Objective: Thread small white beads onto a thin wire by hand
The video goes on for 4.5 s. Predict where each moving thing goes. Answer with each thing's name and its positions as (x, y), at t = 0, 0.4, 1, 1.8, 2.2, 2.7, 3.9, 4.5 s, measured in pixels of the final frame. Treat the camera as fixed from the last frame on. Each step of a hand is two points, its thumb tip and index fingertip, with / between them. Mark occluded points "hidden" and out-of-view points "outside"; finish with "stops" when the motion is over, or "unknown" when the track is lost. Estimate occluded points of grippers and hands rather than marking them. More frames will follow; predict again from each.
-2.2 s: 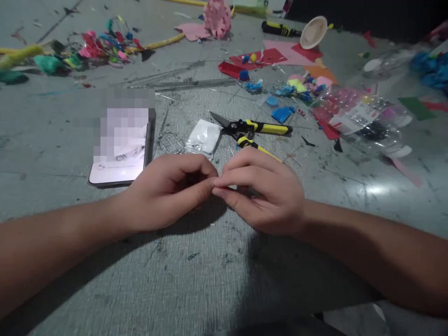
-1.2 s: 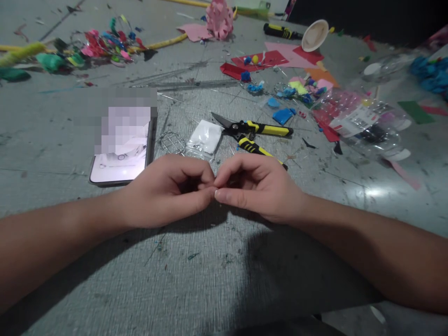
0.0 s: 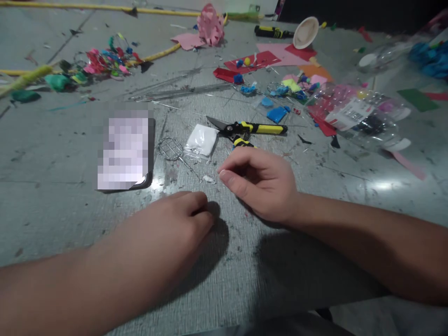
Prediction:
tiny white bead: hidden (223, 220) (219, 176) (219, 178) (219, 184) (220, 185) (221, 183) (222, 192)
right hand: (220, 176)/(221, 180) (225, 166)/(226, 176) (220, 187)/(229, 208) (214, 186)/(235, 207) (214, 191)/(240, 206) (215, 194)/(238, 208) (218, 188)/(233, 204) (215, 202)/(234, 212)

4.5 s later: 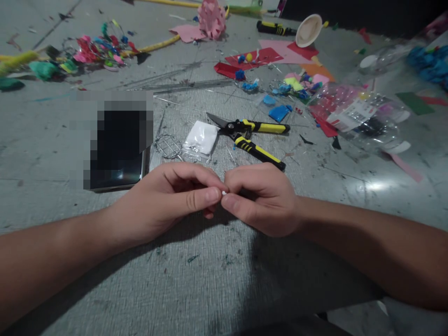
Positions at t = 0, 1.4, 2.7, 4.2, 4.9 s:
tiny white bead: (224, 193) (231, 217) (224, 206) stops
left hand: (225, 195)/(224, 198) (227, 220)/(234, 220) (209, 177)/(209, 174) (214, 176)/(214, 171) (210, 173)/(218, 167)
right hand: (218, 204)/(236, 214) (244, 147)/(247, 179) (224, 177)/(222, 180) (213, 173)/(211, 176) (215, 159)/(210, 166)

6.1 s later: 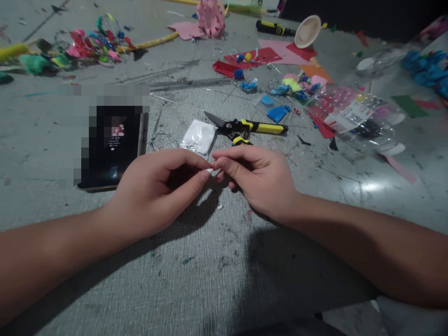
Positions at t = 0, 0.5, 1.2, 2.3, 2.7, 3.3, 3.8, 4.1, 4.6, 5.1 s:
tiny white bead: hidden hidden hidden hidden (220, 190) (208, 188) (209, 191) (208, 192) (212, 184) hidden
left hand: (207, 176)/(213, 174) (209, 181)/(212, 180) (211, 185)/(215, 188) (198, 172)/(205, 157) (223, 193)/(219, 193) (219, 191)/(210, 197) (220, 198)/(210, 199) (217, 203)/(204, 207) (218, 187)/(208, 198) (215, 186)/(211, 197)
right hand: (212, 160)/(208, 159) (214, 156)/(221, 154) (215, 163)/(207, 161) (219, 157)/(213, 154) (215, 194)/(215, 201) (209, 192)/(203, 195) (212, 190)/(205, 195) (209, 193)/(206, 196) (206, 186)/(205, 187) (219, 175)/(216, 185)

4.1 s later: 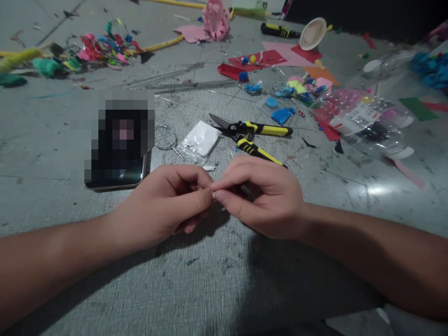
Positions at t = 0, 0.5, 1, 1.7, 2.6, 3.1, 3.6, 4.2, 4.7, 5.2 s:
tiny white bead: hidden hidden hidden hidden (215, 172) (219, 182) (219, 184) (224, 187) (226, 193) (226, 198)
tiny white bead: (214, 194) (217, 186) hidden hidden (232, 183) (229, 186) (225, 187) hidden hidden hidden
left hand: (222, 205)/(209, 209) (223, 189)/(214, 200) (220, 187)/(216, 199) (221, 209)/(223, 213) (231, 180)/(218, 169) (230, 190)/(216, 178) (230, 190)/(216, 181) (226, 198)/(219, 191) (231, 201)/(224, 196) (234, 206)/(233, 201)
right hand: (214, 195)/(212, 198) (212, 188)/(211, 189) (224, 177)/(221, 186) (226, 167)/(221, 179) (230, 182)/(226, 178) (230, 185)/(236, 202) (224, 184)/(230, 197) (224, 186)/(233, 202) (228, 196)/(266, 226) (230, 201)/(269, 233)

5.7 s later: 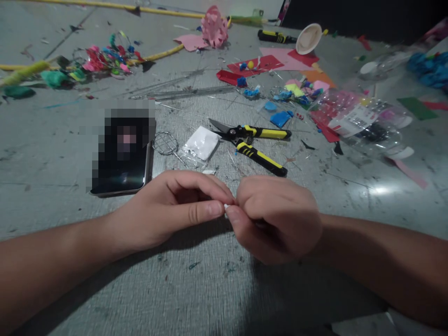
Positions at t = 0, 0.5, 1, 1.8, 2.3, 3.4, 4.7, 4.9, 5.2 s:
left hand: (233, 208)/(236, 207) (233, 214)/(231, 209) (229, 213)/(234, 211) (231, 227)/(244, 218) (231, 219)/(238, 213) (208, 187)/(213, 175) (215, 181)/(215, 188) (212, 179)/(210, 189) (212, 176)/(214, 183)
right hand: (229, 210)/(268, 239) (228, 210)/(251, 234) (228, 212)/(247, 231) (222, 228)/(252, 235) (234, 173)/(234, 178) (218, 180)/(219, 185) (221, 181)/(219, 186) (228, 164)/(231, 176) (221, 171)/(219, 175)

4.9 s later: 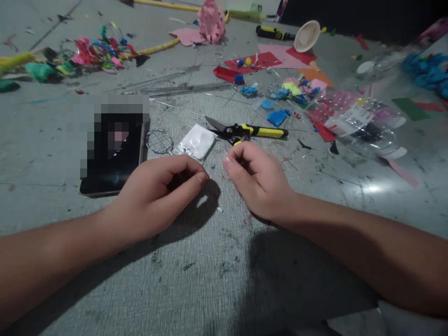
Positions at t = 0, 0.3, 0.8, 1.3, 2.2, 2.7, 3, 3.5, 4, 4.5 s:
left hand: (207, 178)/(206, 188) (207, 176)/(210, 182) (208, 174)/(210, 182) (208, 175)/(210, 181) (207, 175)/(212, 179) (211, 179)/(211, 182) (209, 178)/(211, 176) (209, 182)/(209, 179) (208, 195)/(214, 188) (204, 189)/(212, 186)
right hand: (223, 163)/(227, 175) (216, 170)/(215, 174) (211, 173)/(213, 175) (213, 172)/(210, 171) (209, 176)/(208, 174) (217, 169)/(218, 173) (217, 165)/(214, 163) (224, 166)/(211, 156) (222, 161)/(212, 151) (214, 176)/(217, 175)

